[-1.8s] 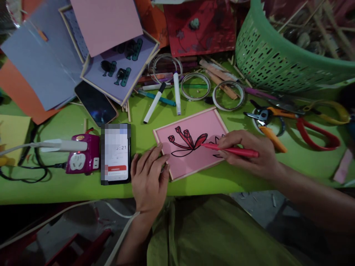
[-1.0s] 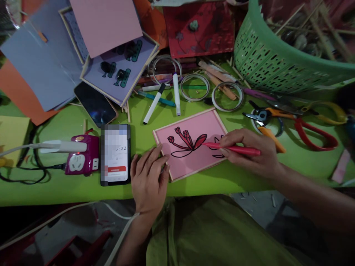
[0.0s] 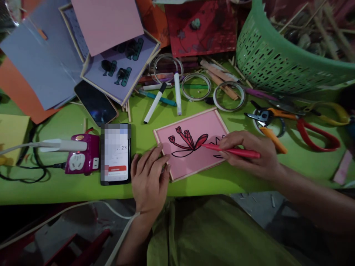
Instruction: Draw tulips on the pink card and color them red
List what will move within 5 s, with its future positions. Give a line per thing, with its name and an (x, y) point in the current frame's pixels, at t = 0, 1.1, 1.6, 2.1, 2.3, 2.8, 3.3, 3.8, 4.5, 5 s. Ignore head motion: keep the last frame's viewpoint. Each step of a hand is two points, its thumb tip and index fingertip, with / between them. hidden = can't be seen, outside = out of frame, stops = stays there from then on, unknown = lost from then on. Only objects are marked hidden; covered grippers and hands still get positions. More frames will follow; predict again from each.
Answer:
red marker pen: (231, 151) (226, 155) (229, 149) (230, 148) (230, 147) (228, 149) (233, 149) (236, 145) (254, 131) (283, 114)
left hand: (166, 165)/(169, 156) (167, 165)/(169, 157) (166, 165)/(169, 157) (166, 165)/(169, 158) (166, 165)/(169, 157) (166, 164)/(169, 158) (165, 164)/(169, 157) (164, 165)/(169, 157) (164, 163)/(171, 154) (164, 149)/(171, 142)
right hand: (219, 154)/(221, 154) (216, 159)/(216, 159) (218, 152)/(220, 153) (219, 150)/(219, 151) (220, 149)/(219, 150) (217, 153)/(219, 153) (221, 151)/(221, 154) (225, 145)/(226, 148) (240, 134)/(239, 129) (275, 119)/(260, 117)

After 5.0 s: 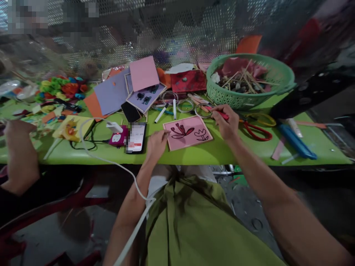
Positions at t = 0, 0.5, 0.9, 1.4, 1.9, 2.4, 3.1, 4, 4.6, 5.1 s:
red marker pen: (217, 112) (213, 109) (213, 111) (214, 112) (195, 138) (190, 141) (191, 140) (189, 140) stops
left hand: (165, 135)/(169, 133) (173, 123)/(169, 118) (175, 123)/(172, 120) (172, 123)/(173, 123) (168, 125)/(171, 126) stops
right hand: (212, 113)/(211, 115) (210, 111)/(210, 113) (209, 111)/(208, 112) (213, 111)/(212, 112) (192, 139)/(193, 136) (187, 143)/(187, 141) (188, 143)/(187, 142) (186, 143)/(184, 141) (186, 143)/(183, 142) (185, 145)/(181, 143)

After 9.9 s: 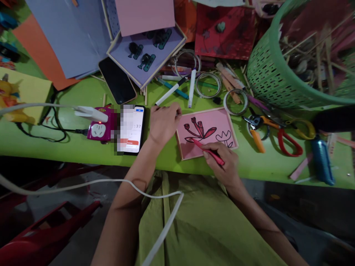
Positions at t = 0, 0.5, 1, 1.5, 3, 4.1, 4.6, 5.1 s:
red marker pen: (209, 152) (211, 152) (213, 153) (213, 153) (215, 154) stops
right hand: (205, 153)/(201, 152) (206, 153)/(203, 152) (208, 152)/(204, 152) (208, 153)/(205, 152) (211, 153)/(208, 153) (215, 152)/(212, 152) (213, 152)/(209, 152) (212, 154)/(209, 154)

